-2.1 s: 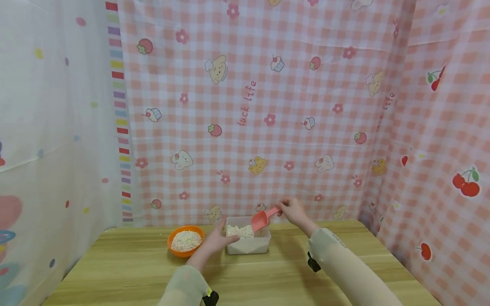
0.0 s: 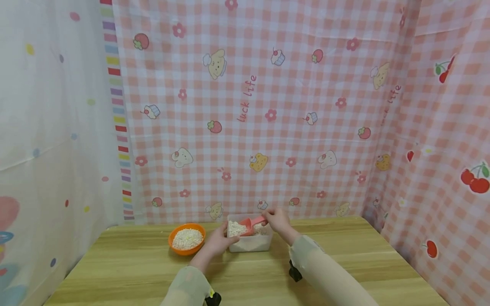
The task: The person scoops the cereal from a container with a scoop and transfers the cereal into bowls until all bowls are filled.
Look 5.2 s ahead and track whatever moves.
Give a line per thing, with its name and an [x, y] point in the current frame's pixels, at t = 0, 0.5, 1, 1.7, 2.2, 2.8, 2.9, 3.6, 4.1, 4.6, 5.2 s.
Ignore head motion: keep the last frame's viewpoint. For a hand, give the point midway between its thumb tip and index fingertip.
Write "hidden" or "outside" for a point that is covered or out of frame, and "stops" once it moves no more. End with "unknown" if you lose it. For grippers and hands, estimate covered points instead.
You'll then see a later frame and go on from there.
pink plastic scoop: [250, 224] [252, 224] [254, 218] [255, 214] [255, 215] [247, 212] [244, 212] [221, 214] [206, 220] [196, 227] [192, 232]
left hand: [232, 225] [232, 225] [232, 224] [233, 222] [233, 222] [216, 215] [212, 214] [189, 222] [184, 231] stops
right hand: [261, 211] [267, 212] [272, 209] [273, 205] [273, 206] [264, 203] [262, 203] [239, 204] [225, 209] [215, 213] [205, 216]

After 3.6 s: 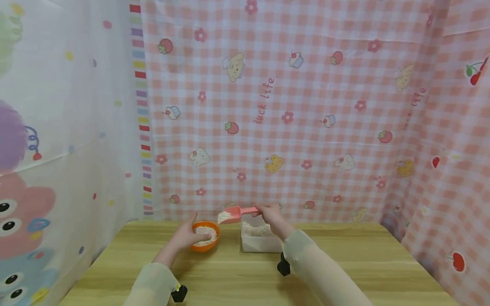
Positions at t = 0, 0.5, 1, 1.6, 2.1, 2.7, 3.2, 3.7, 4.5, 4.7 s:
pink plastic scoop: [235, 213] [221, 219] [211, 225] [207, 229] [213, 227] [221, 220] [226, 214] [247, 207] [272, 224] [272, 226]
left hand: [205, 220] [200, 228] [199, 230] [200, 230] [200, 230] [199, 230] [201, 227] [220, 213] [247, 220] [248, 220]
right hand: [253, 205] [240, 208] [230, 212] [220, 215] [225, 209] [231, 203] [240, 198] [262, 192] [285, 207] [284, 209]

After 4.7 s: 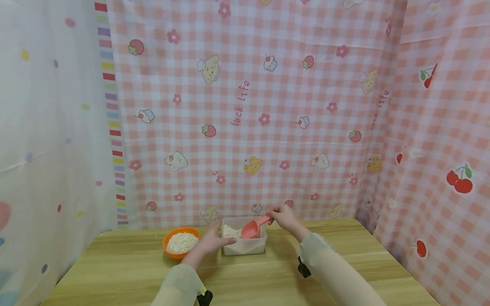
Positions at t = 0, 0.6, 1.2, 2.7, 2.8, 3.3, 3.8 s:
pink plastic scoop: [253, 228] [248, 230] [241, 231] [249, 217] [248, 216] [250, 212] [248, 211]
right hand: [264, 210] [260, 216] [252, 219] [265, 209] [266, 208] [268, 202] [265, 203]

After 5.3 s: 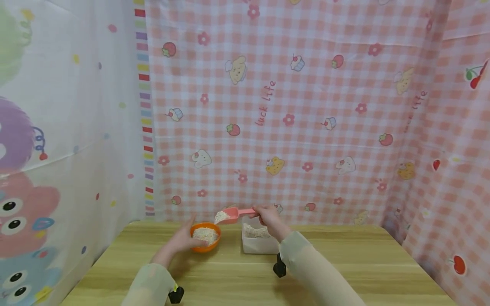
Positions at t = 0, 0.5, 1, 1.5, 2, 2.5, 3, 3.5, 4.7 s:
pink plastic scoop: [232, 214] [221, 219] [215, 221] [211, 224] [206, 226] [207, 225] [218, 221] [224, 220] [266, 211]
left hand: [202, 225] [201, 231] [201, 231] [200, 231] [200, 231] [200, 231] [201, 231] [200, 231] [242, 215]
right hand: [251, 205] [239, 209] [234, 210] [229, 211] [221, 213] [221, 208] [229, 204] [233, 201] [278, 195]

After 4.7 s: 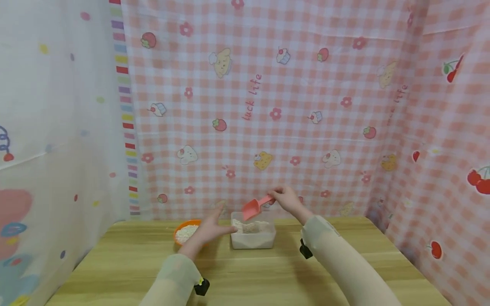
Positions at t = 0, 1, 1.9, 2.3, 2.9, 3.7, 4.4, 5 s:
pink plastic scoop: [254, 207] [267, 215] [260, 222] [251, 223] [251, 222] [260, 214] [260, 211] [253, 207]
left hand: [230, 212] [237, 221] [237, 221] [237, 220] [237, 220] [237, 219] [236, 219] [219, 212]
right hand: [266, 190] [272, 198] [271, 208] [263, 210] [265, 208] [277, 205] [277, 202] [270, 199]

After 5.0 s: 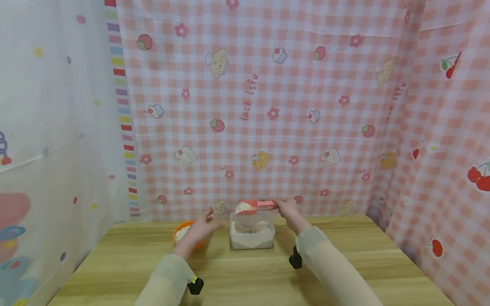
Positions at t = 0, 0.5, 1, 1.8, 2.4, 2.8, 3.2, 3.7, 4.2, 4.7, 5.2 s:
pink plastic scoop: [252, 207] [238, 206] [222, 210] [202, 221] [194, 226] [198, 226] [207, 221] [212, 215] [221, 207] [246, 203] [261, 214]
left hand: [218, 212] [199, 209] [191, 224] [188, 230] [188, 230] [188, 230] [188, 231] [187, 230] [193, 217] unknown
right hand: [269, 199] [256, 198] [241, 200] [220, 207] [209, 210] [211, 208] [218, 204] [222, 199] [235, 191] [261, 188] [272, 198]

